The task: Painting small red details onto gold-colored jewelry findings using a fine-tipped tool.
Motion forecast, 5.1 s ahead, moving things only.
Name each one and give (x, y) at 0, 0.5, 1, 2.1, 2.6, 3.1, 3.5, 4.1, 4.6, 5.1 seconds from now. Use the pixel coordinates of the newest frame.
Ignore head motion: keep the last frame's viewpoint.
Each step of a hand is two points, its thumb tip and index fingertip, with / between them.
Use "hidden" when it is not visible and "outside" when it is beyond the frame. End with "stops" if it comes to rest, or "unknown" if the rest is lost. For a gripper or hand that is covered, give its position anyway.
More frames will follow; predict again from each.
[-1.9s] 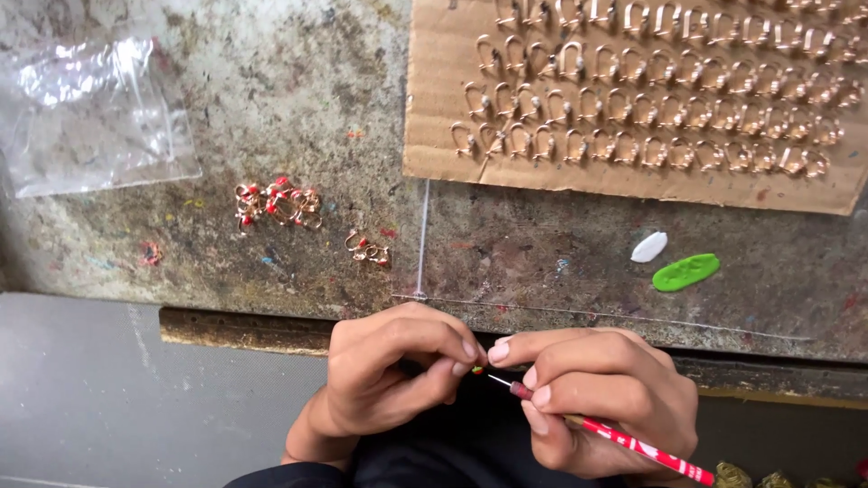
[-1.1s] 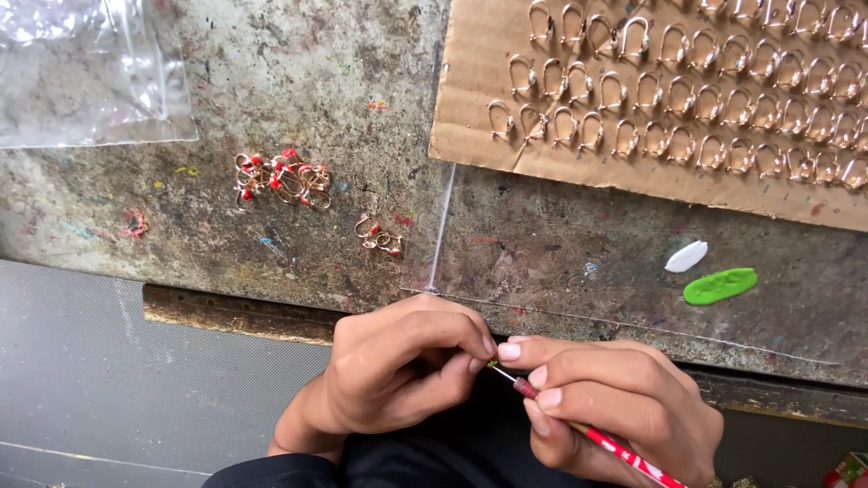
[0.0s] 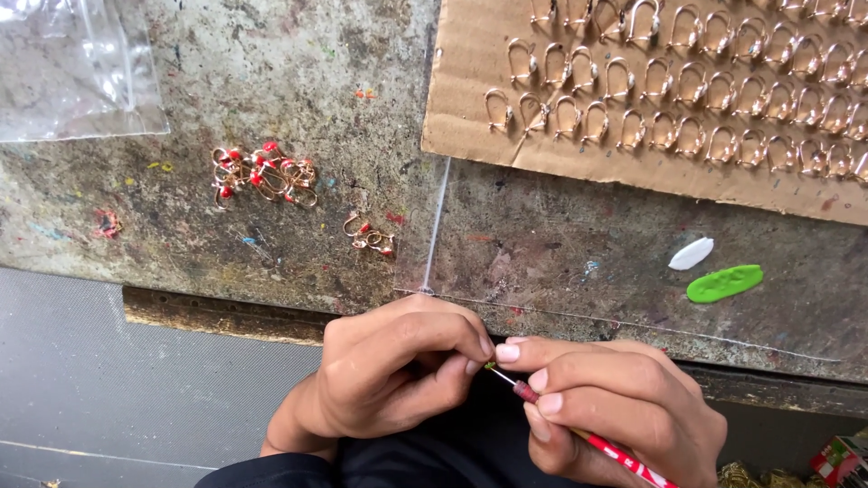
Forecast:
red fine-tipped painting tool: (599, 442) (598, 443) (597, 440) (600, 439) (651, 468) outside outside outside outside outside
small gold jewelry finding with red tip: (488, 363) (487, 363) (488, 364) (489, 363) (490, 371) (501, 378) (455, 344) (371, 301) (463, 341) (508, 368)
left hand: (475, 355)/(479, 350) (473, 356)/(477, 350) (472, 357)/(478, 349) (471, 357)/(477, 348) (473, 360)/(480, 352) (484, 366)/(485, 364) (448, 331)/(433, 329) (357, 290)/(362, 294) (457, 325)/(451, 327) (500, 354)/(492, 361)
right hand: (527, 403)/(545, 405) (529, 407)/(545, 405) (529, 401)/(547, 402) (530, 404)/(552, 402) (597, 440)/(636, 466) outside outside outside outside outside

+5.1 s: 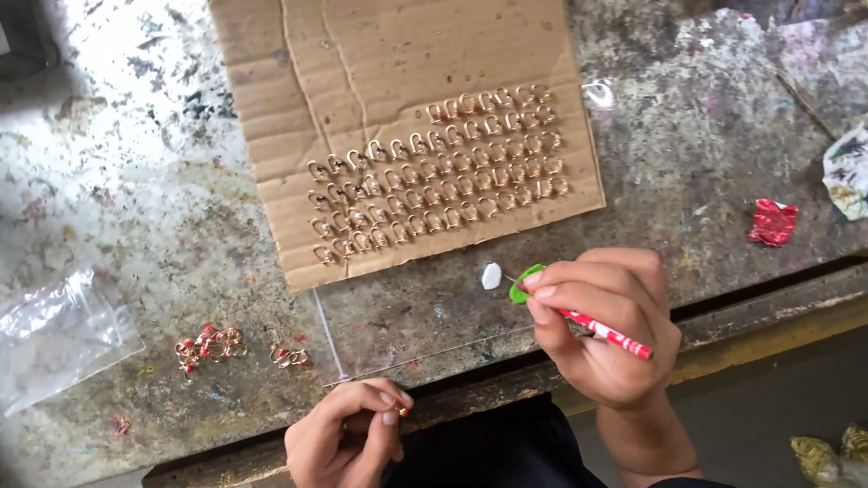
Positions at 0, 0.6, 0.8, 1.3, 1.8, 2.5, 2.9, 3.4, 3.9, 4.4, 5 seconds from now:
red fine-tipped painting tool: (579, 317) (556, 309) (593, 323) (470, 430) (463, 427) (463, 430) (458, 430) (469, 434) (568, 325) (569, 325) (458, 433)
small gold jewelry finding with red tip: (401, 411) (402, 409) (398, 407) (381, 419) (375, 423) (373, 424) (371, 424) (373, 422) (399, 418) (406, 409) (384, 400)
left hand: (391, 404)/(389, 411) (390, 400)/(389, 406) (386, 399)/(383, 402) (371, 411)/(369, 408) (362, 415)/(363, 409) (362, 417)/(363, 410) (360, 417)/(362, 411) (359, 418)/(363, 410) (393, 412)/(386, 412) (401, 400)/(388, 415) (387, 403)/(363, 416)
right hand: (537, 301)/(541, 294) (511, 295)/(520, 290) (538, 304)/(559, 301) (428, 432)/(442, 423) (423, 429)/(434, 423) (423, 439)/(429, 430) (419, 440)/(428, 429) (441, 441)/(450, 428) (518, 303)/(539, 304) (522, 306)/(539, 304) (412, 422)/(428, 416)

